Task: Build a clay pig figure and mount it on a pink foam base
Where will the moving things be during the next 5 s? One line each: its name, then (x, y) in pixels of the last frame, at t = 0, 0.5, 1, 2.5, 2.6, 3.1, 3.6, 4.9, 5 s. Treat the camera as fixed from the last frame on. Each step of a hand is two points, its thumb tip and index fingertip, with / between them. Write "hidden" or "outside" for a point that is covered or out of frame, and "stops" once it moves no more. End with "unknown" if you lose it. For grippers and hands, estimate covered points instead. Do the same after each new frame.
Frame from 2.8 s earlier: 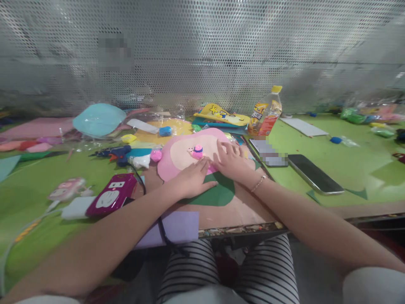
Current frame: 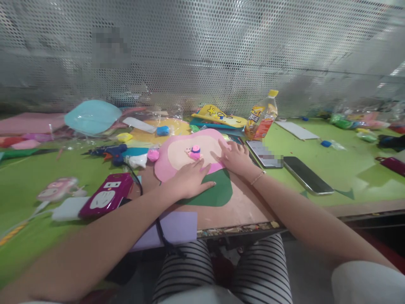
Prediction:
left hand: (216, 184)/(210, 165) (215, 184)/(211, 165) (215, 184)/(211, 165) (215, 184)/(211, 165) (215, 184)/(211, 165) (214, 184)/(211, 165) (215, 184)/(211, 164) (219, 183)/(218, 168) (219, 183)/(218, 168)

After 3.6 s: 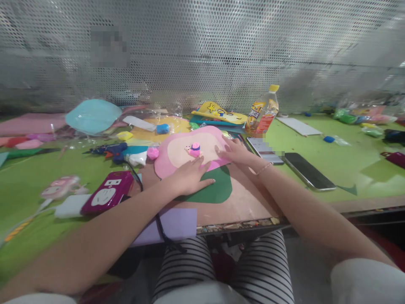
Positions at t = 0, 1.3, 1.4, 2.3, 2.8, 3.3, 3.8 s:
left hand: (215, 181)/(211, 162) (219, 180)/(218, 165) stops
right hand: (218, 152)/(222, 137) (213, 159)/(217, 140) (212, 158)/(218, 140) (211, 157)/(217, 140) (214, 160)/(216, 142) (216, 154)/(218, 141) (209, 158)/(214, 142)

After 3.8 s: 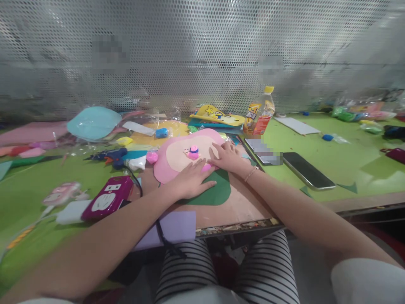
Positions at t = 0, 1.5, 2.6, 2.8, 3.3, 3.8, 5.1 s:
right hand: (208, 160)/(212, 144) (212, 158)/(213, 142) (211, 157)/(212, 143) (208, 160)/(210, 144) (209, 158)/(210, 144) (213, 157)/(215, 142) (218, 155)/(220, 139)

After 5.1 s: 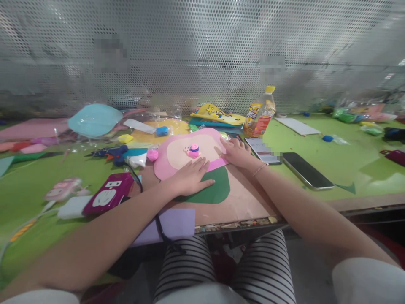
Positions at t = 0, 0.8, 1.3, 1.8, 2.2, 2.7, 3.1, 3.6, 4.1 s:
right hand: (219, 154)/(220, 138) (219, 158)/(219, 144) (215, 157)/(217, 141) (219, 162)/(218, 144) (217, 161)/(219, 143) (220, 162)/(220, 144) (220, 158)/(222, 146) (215, 152)/(230, 151) (217, 158)/(222, 156)

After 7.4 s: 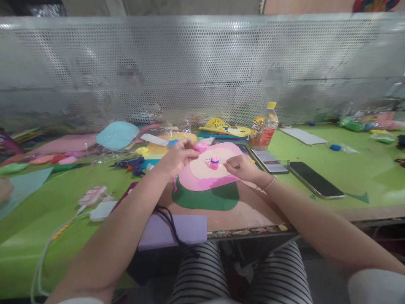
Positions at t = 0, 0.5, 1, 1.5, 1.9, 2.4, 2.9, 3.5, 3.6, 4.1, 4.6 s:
pink clay in clear plastic bag: (201, 147) (208, 160) (212, 164) (212, 164) (209, 166) (208, 168) (210, 171) (209, 173) (208, 169) (196, 168) (186, 168)
left hand: (198, 154)/(191, 148) (212, 165)/(209, 154) (215, 168)/(217, 159) (216, 169)/(215, 159) (213, 160)/(213, 160) (212, 159)/(210, 165) (211, 159)/(211, 167) (211, 160)/(211, 168) (207, 158)/(207, 165) (202, 172)/(204, 167) (206, 179)/(207, 184)
right hand: (222, 164)/(239, 168) (223, 157)/(222, 159) (220, 163)/(217, 162) (226, 157)/(227, 160) (227, 154)/(226, 154) (220, 161)/(222, 165) (217, 167)/(219, 171) (218, 168)/(219, 171) (218, 167)/(219, 169) (220, 179)/(217, 182) (225, 184)/(215, 182)

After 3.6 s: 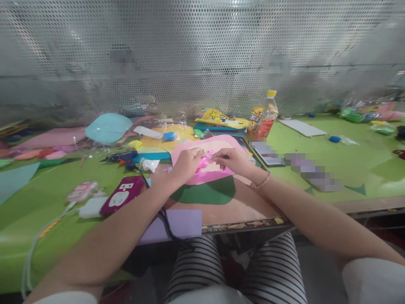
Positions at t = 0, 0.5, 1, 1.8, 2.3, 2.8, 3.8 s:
pink clay in clear plastic bag: (202, 163) (190, 162) (180, 162) stops
left hand: (202, 151)/(202, 159) (197, 166)/(200, 160) (202, 173)/(203, 178) (205, 177)/(207, 174) (219, 187)/(210, 166) stops
right hand: (214, 160)/(214, 163) (216, 173)/(213, 176) (221, 177)/(211, 175) (215, 171)/(219, 152) (217, 167)/(221, 151) (210, 171)/(213, 152) (210, 173)/(215, 152)

